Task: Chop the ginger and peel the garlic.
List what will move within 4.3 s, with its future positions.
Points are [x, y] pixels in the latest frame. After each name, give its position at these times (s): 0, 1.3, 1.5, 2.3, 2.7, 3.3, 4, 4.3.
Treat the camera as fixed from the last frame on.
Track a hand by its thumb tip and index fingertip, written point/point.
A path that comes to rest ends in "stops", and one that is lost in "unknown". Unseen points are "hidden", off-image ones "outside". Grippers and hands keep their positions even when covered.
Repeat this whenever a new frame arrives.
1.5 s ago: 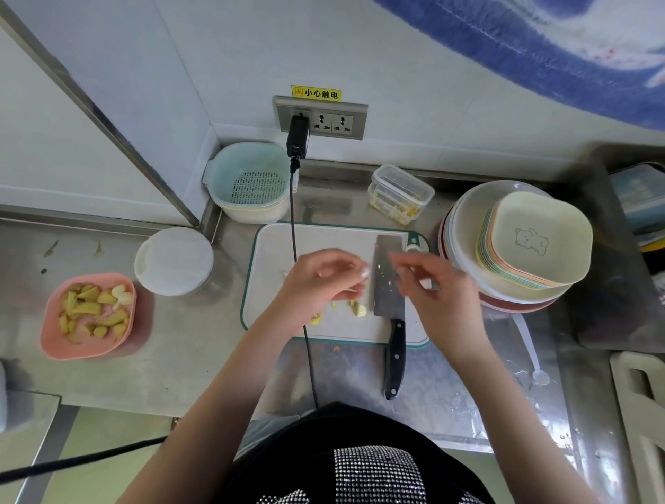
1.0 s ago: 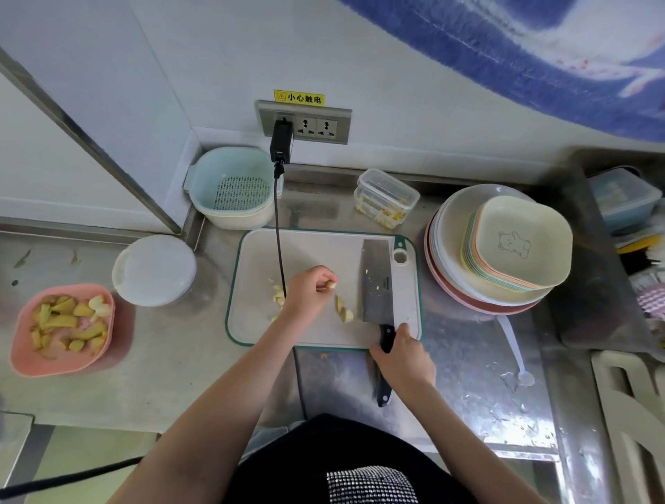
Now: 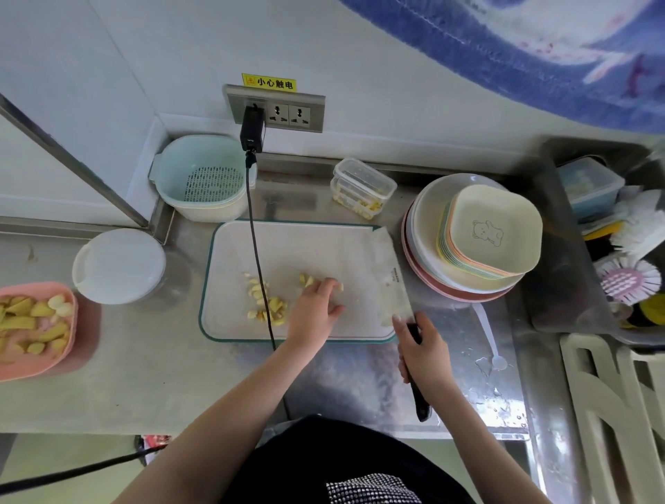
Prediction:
black-handled cleaver: [398, 310] [373, 297] [369, 297] [368, 297] [399, 288] [365, 294] [377, 292] [372, 291]
garlic clove: [340, 287] [351, 293] [351, 295] [356, 290] stops
left hand: [340, 303]/[337, 287] [344, 295]/[346, 293] [344, 295]/[346, 294] [331, 298]/[333, 298] [335, 287]/[335, 283] [314, 297]/[321, 291] stops
right hand: [395, 317]/[404, 334] [375, 319]/[384, 330] [374, 319]/[384, 330] [374, 319]/[381, 324] [399, 305]/[404, 320] [373, 315]/[382, 317] [383, 313]/[394, 325] [378, 313]/[389, 322]

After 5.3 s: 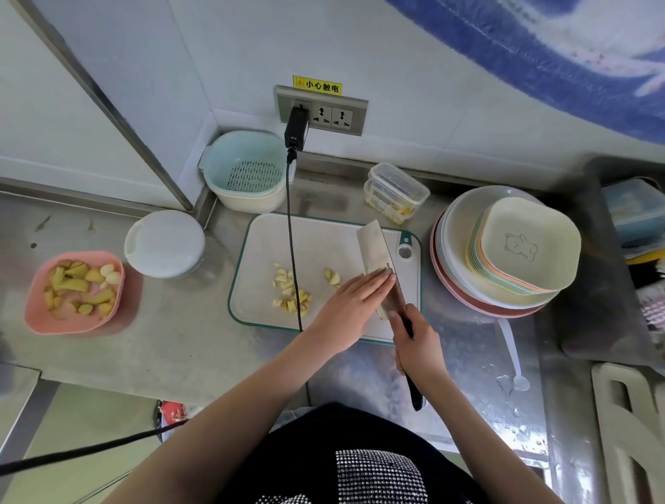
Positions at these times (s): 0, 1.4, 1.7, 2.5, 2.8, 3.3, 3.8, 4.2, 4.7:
black-handled cleaver: [391, 296] [341, 294] [332, 294] [343, 290] [336, 301] [366, 293] [357, 292] [341, 295] [334, 299]
bunch of chopped ginger and garlic: [292, 295] [294, 296] [293, 298] [297, 298] [299, 298] [324, 290] [325, 293] [300, 299] [300, 299]
left hand: [366, 302]/[392, 271] [296, 299]/[285, 260] [293, 304]/[290, 272] [289, 297]/[292, 275] [292, 299]/[298, 278] [310, 302]/[334, 270] [306, 300]/[330, 282] [287, 305]/[307, 290] [281, 307]/[301, 293]
right hand: [392, 313]/[397, 328] [345, 311]/[357, 317] [340, 311]/[346, 315] [350, 311]/[361, 318] [343, 321]/[354, 327] [371, 315]/[380, 329] [364, 316]/[375, 326] [347, 318]/[358, 327] [340, 322]/[349, 329]

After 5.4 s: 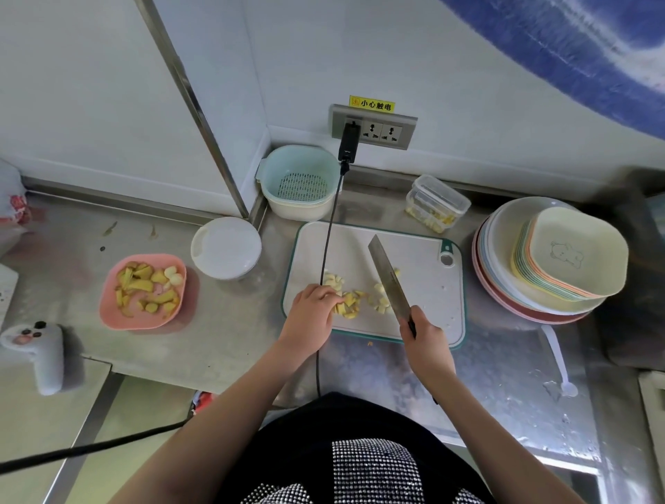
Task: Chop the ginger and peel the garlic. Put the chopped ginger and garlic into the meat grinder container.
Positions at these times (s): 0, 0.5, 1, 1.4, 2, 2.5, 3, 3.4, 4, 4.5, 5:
black-handled cleaver: [398, 300] [401, 297] [395, 301] [418, 302] [368, 298] [415, 293] [420, 300] stops
clear plastic grinder bowl: [235, 268] [235, 268] [235, 268] [235, 268] [235, 268] [235, 268] [235, 273] [270, 284] [343, 343] [360, 357] [383, 350]
round white grinder lid: [226, 247] [226, 247] [226, 247] [226, 247] [226, 247] [226, 247] [229, 247] [269, 264] [370, 333] [390, 355] [441, 317]
left hand: [324, 307]/[340, 294] [320, 308]/[338, 295] [319, 305]/[336, 293] [334, 301]/[346, 282] [308, 311]/[313, 284] [275, 286]/[237, 224] [258, 275]/[238, 215] [291, 300]/[278, 233] [349, 300]/[394, 321] [374, 323]/[401, 336] [362, 308]/[399, 333]
right hand: [404, 320]/[412, 330] [405, 317]/[413, 329] [401, 324]/[408, 332] [423, 317]/[427, 331] [371, 319]/[379, 322] [426, 303]/[428, 312] [430, 312]/[445, 304] [306, 272]/[317, 248] [392, 306]/[377, 296] [363, 350]/[367, 302] [442, 311]/[433, 270]

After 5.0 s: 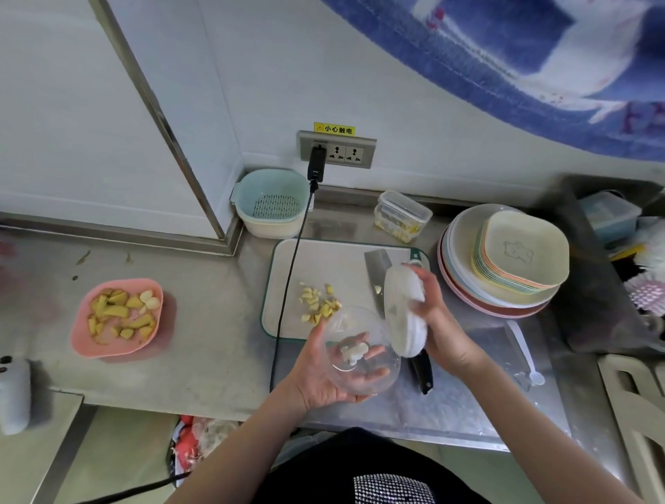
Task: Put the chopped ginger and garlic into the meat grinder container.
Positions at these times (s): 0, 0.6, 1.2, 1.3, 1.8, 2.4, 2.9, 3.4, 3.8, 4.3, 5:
clear plastic grinder bowl: [359, 352] [360, 361] [363, 364] [363, 364] [416, 349] outside outside outside outside outside [447, 363]
round white grinder lid: [405, 311] [481, 365] [482, 376] stops
left hand: [336, 313]/[374, 335] [343, 337]/[361, 344] [359, 339]/[368, 345] [357, 339]/[367, 343] [404, 329]/[415, 327] outside outside outside outside outside [408, 338]/[396, 341]
right hand: [406, 304]/[397, 270] [450, 370]/[475, 338] [365, 368]/[356, 355] [363, 366]/[355, 357] [404, 348]/[416, 320] outside outside outside outside outside [450, 360]/[457, 366]

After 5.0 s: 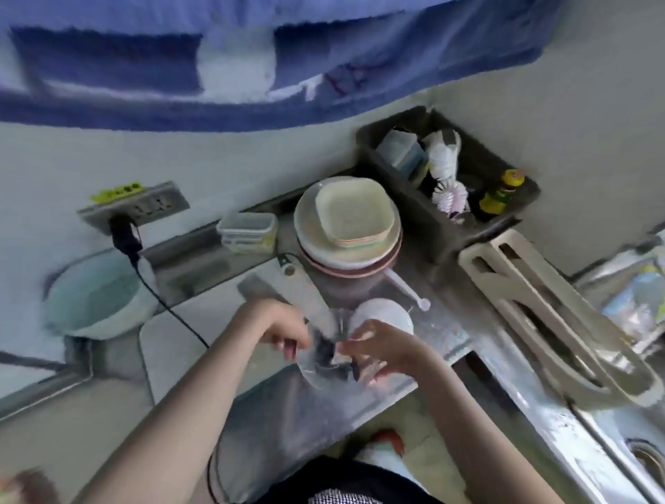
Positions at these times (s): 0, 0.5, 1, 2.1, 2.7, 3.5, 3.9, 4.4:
black-handled cleaver: [272, 299] [272, 299] [272, 299] [270, 350] [244, 366] [240, 368] [230, 363] [226, 352]
clear plastic grinder bowl: [335, 351] [265, 424] [208, 450] [184, 467] stops
bunch of chopped ginger and garlic: [211, 367] [211, 367] [211, 367] [211, 367] [204, 372] [203, 370] [207, 364] [205, 341]
left hand: [303, 345]/[292, 356] [234, 426]/[228, 440] [177, 452]/[178, 451] [201, 401]/[180, 347] [200, 378]/[199, 358] [216, 388]/[195, 336] [224, 358]/[202, 323] [220, 340]/[207, 311]
right hand: [337, 346]/[350, 344] [274, 413]/[281, 405] [266, 354]/[276, 345] [288, 382]/[291, 354] [263, 399]/[267, 371] [258, 402]/[262, 373] [245, 399]/[247, 373] [244, 382]/[245, 357]

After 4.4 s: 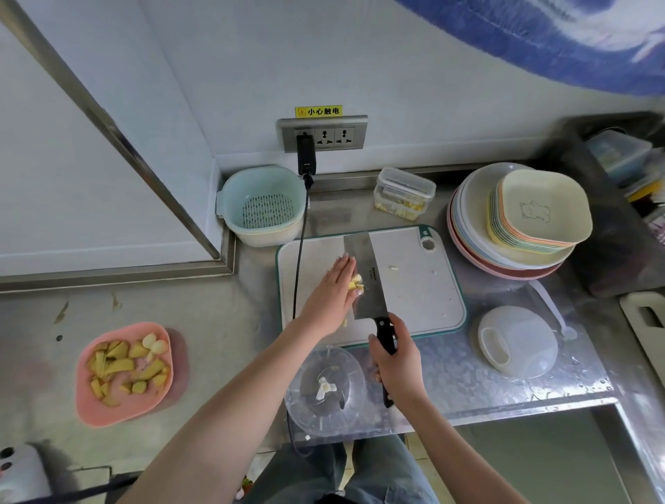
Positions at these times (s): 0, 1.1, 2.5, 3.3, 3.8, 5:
black-handled cleaver: [372, 301] [364, 384] [416, 305] [382, 282] [369, 304] [409, 357]
clear plastic grinder bowl: [326, 390] [326, 390] [334, 377] [370, 380] stops
bunch of chopped ginger and garlic: [354, 284] [341, 386] [368, 390] stops
small bunch of chopped ginger and garlic: hidden [332, 304] [332, 304] [332, 304] [337, 304] [382, 335]
left hand: [357, 287]/[351, 255] [344, 377]/[325, 343] [353, 416]/[353, 411] [330, 316]/[313, 279] [346, 313]/[317, 279] [387, 335]/[363, 301]
right hand: [372, 335]/[382, 313] [379, 432]/[376, 415] [434, 346]/[433, 314] [404, 311]/[398, 288] [394, 328]/[390, 305] [434, 402]/[429, 383]

